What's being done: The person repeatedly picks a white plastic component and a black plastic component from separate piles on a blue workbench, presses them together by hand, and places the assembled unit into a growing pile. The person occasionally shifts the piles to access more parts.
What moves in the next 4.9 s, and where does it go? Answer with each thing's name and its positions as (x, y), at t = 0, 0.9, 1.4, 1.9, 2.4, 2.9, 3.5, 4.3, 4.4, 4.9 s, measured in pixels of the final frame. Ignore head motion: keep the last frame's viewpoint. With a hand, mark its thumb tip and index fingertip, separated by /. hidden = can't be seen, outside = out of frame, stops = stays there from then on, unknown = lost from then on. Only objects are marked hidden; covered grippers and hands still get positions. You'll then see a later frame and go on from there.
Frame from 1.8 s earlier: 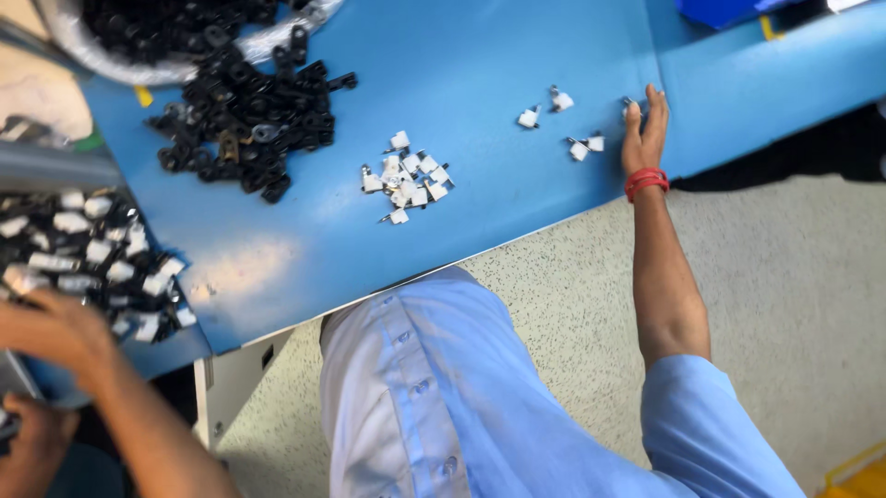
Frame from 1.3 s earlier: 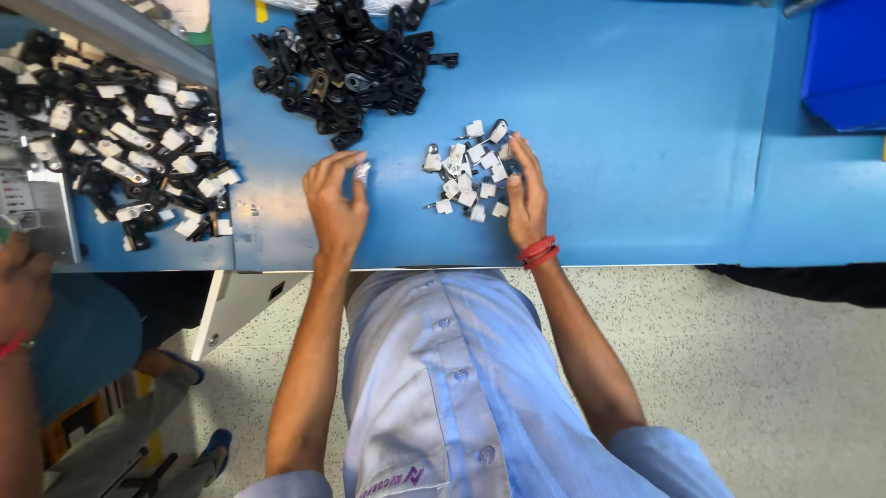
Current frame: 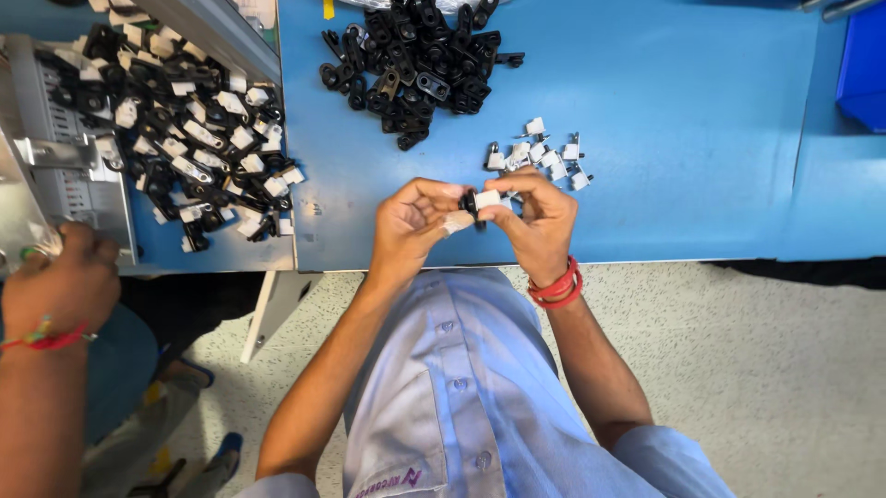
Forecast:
white plastic component: (487, 201) (505, 233) (504, 236) (518, 228) (522, 264) (525, 267) (515, 252) (397, 170) (255, 130) hidden
black plastic component: (469, 203) (486, 228) (488, 235) (498, 219) (502, 239) (514, 241) (509, 230) (385, 165) hidden hidden
left hand: (464, 217)/(459, 190) (476, 236)/(473, 215) (478, 234)/(483, 230) (474, 219)/(484, 222) (496, 246)/(487, 240) (490, 246)/(504, 236) (486, 252)/(492, 223) (364, 195)/(359, 185) (255, 163)/(240, 149) (320, 144)/(309, 130)
right hand: (478, 211)/(489, 184) (502, 245)/(512, 207) (500, 243)/(526, 227) (505, 230)/(524, 216) (498, 290)/(516, 248) (499, 293)/(525, 248) (494, 276)/(521, 229) (521, 235)/(545, 200) (549, 229)/(565, 207) (558, 225)/(565, 211)

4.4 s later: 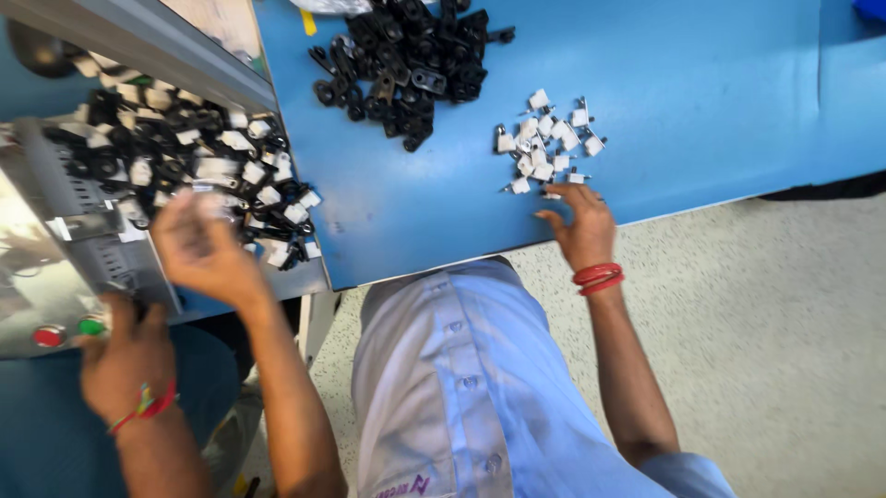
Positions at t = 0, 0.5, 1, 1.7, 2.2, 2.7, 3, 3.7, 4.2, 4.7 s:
white plastic component: hidden (540, 201) (526, 186) (468, 267) (468, 224) (492, 241) (500, 233) (494, 230) (460, 268) (473, 260)
black plastic component: hidden hidden (399, 166) (446, 277) (454, 219) (479, 230) (482, 236) (477, 223) (447, 244) (461, 238)
left hand: (222, 201)/(203, 191) (283, 169)/(269, 158) (402, 185)/(385, 162) (432, 248)/(465, 259) (442, 242)/(434, 229) (467, 236)/(479, 232) (454, 240)/(467, 229) (453, 232)/(461, 224) (430, 233)/(437, 233) (444, 238)/(451, 234)
right hand: (533, 212)/(545, 187) (538, 209)/(543, 194) (522, 197)/(522, 178) (478, 263)/(470, 253) (472, 227)/(466, 208) (475, 257)/(493, 227) (484, 249)/(511, 220) (472, 242)/(505, 223) (451, 285)/(460, 247) (459, 275)/(469, 247)

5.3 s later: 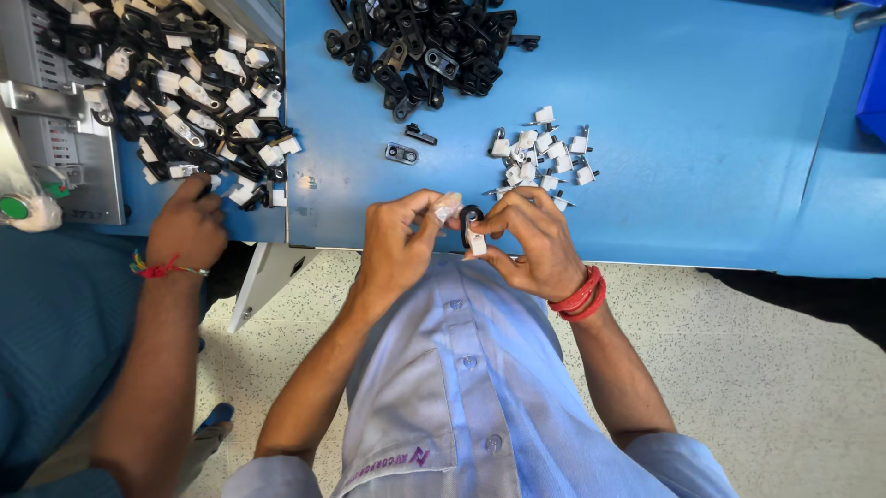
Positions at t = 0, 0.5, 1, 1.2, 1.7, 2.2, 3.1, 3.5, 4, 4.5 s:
white plastic component: (476, 241) (487, 233) (492, 221) (489, 209) (186, 130) hidden hidden hidden hidden hidden
black plastic component: (471, 221) (482, 211) (489, 202) (472, 202) (178, 124) hidden hidden hidden hidden hidden
white plastic component: hidden hidden hidden hidden (503, 194) (500, 198) (504, 200) (518, 243) (508, 240) (504, 217)
black plastic component: (401, 154) (401, 154) (401, 154) (401, 154) (401, 154) (450, 154) (513, 214) (513, 234) (529, 253) (522, 224)
left hand: (451, 207)/(460, 205) (454, 217)/(466, 203) (464, 220)/(470, 194) (460, 219)/(468, 189) (201, 129)/(167, 100) (423, 160)/(422, 143) (471, 218)/(476, 188) (477, 228)/(491, 246) (473, 259)/(473, 233) (474, 232)/(475, 226)
right hand: (473, 255)/(482, 229) (472, 248)/(495, 215) (477, 236)/(499, 207) (483, 224)/(487, 190) (493, 208)/(499, 183) (497, 204)/(492, 186) (501, 211)/(504, 185) (522, 246)/(516, 234) (510, 249)/(501, 224) (505, 228)/(502, 202)

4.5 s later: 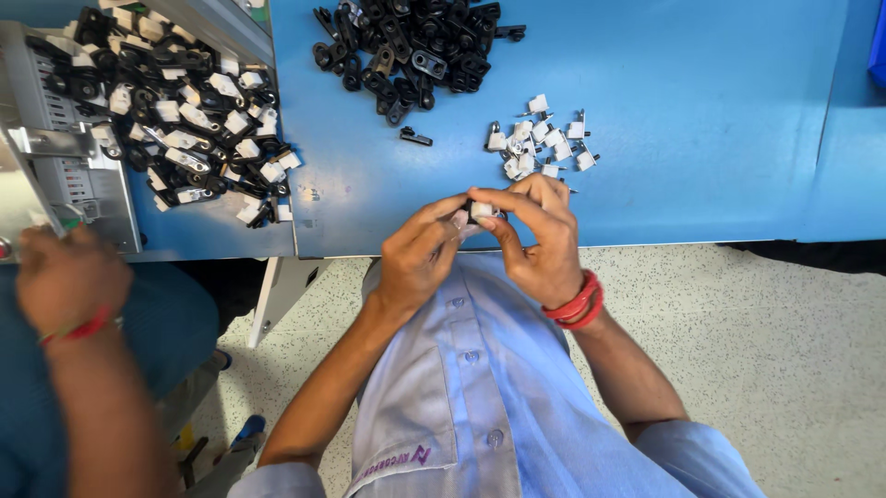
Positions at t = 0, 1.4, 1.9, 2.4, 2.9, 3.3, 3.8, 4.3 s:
white plastic component: (483, 212) (510, 241) (483, 267) (481, 267) (460, 223) hidden hidden hidden
black plastic component: (469, 213) (481, 224) (465, 243) (459, 242) (431, 220) hidden hidden hidden
white plastic component: hidden hidden hidden hidden hidden (512, 150) (477, 200) (483, 193)
black plastic component: (415, 137) (415, 137) (415, 137) (415, 137) (415, 137) (415, 137) (431, 148) (480, 207)
left hand: (457, 229)/(455, 223) (454, 240)/(463, 229) (450, 245)/(458, 236) (460, 260)/(466, 240) (429, 228)/(428, 199) (163, 131)/(118, 109) (422, 164)/(424, 147) (459, 212)/(460, 174)
right hand: (484, 222)/(477, 196) (474, 245)/(509, 226) (468, 292)/(479, 252) (461, 292)/(481, 250) (462, 240)/(456, 186) (511, 160)/(505, 141) (471, 208)/(478, 191) (478, 203)/(478, 175)

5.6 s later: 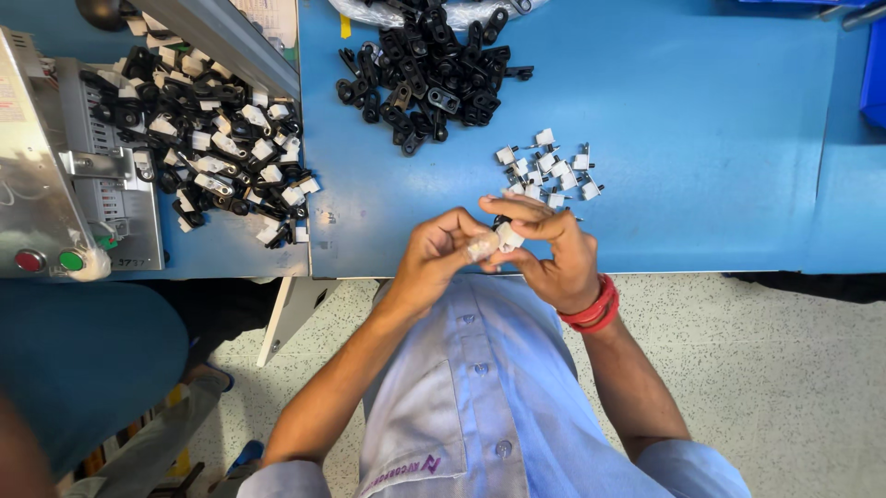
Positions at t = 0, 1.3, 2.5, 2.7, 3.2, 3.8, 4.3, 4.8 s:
white plastic component: (508, 238) (521, 228) (490, 250) (495, 243) (500, 220) (437, 198) hidden hidden
black plastic component: (500, 225) (495, 210) (482, 221) (481, 218) (469, 206) (441, 179) hidden hidden
white plastic component: hidden hidden hidden hidden hidden hidden (665, 172) (564, 167)
white plastic component: hidden hidden hidden hidden hidden hidden (697, 177) (578, 157)
left hand: (490, 239)/(491, 236) (468, 229)/(478, 221) (470, 237)/(480, 216) (463, 235)/(475, 210) (468, 227)/(475, 198) (402, 209)/(409, 179) (184, 122)/(137, 94) (378, 124)/(372, 92)
right hand: (496, 249)/(525, 226) (484, 241)/(522, 219) (472, 279)/(494, 233) (471, 271)/(499, 224) (479, 240)/(505, 197) (463, 248)/(467, 202) (600, 192)/(645, 172) (574, 174)/(594, 148)

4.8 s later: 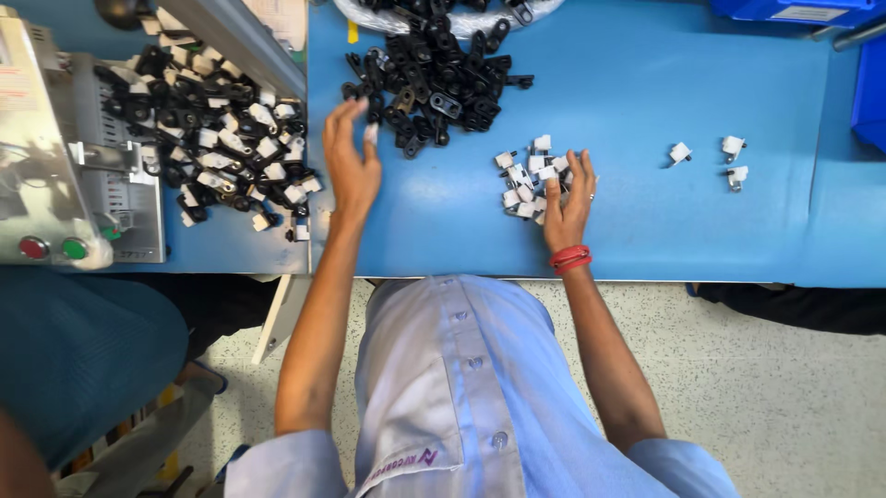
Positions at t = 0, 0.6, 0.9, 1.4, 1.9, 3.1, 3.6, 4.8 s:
white plastic component: (732, 145) (716, 146) (574, 184) hidden hidden hidden hidden hidden
white plastic component: (738, 176) (620, 197) (571, 206) hidden hidden hidden hidden hidden
white plastic component: hidden hidden hidden hidden (433, 211) (494, 170) (504, 160) (499, 115)
black plastic component: hidden hidden hidden hidden (357, 111) (353, 113) (340, 97) hidden
pile of black plastic components: (432, 86) (427, 101) (433, 93) (427, 87) (419, 77) (419, 77) (419, 77) (422, 114)
left hand: (366, 134)/(360, 103) (355, 102)/(338, 73) (352, 109)/(348, 82) (345, 112)/(342, 79) (364, 127)/(348, 95) (359, 135)/(352, 116) (336, 108)/(326, 87) (356, 111)/(365, 100)
right hand: (558, 180)/(577, 154) (734, 129)/(752, 119) (590, 157)/(581, 138) (507, 163)/(489, 147) (438, 211)/(431, 196) (491, 176)/(494, 165) (501, 160)/(504, 143) (500, 114)/(488, 111)

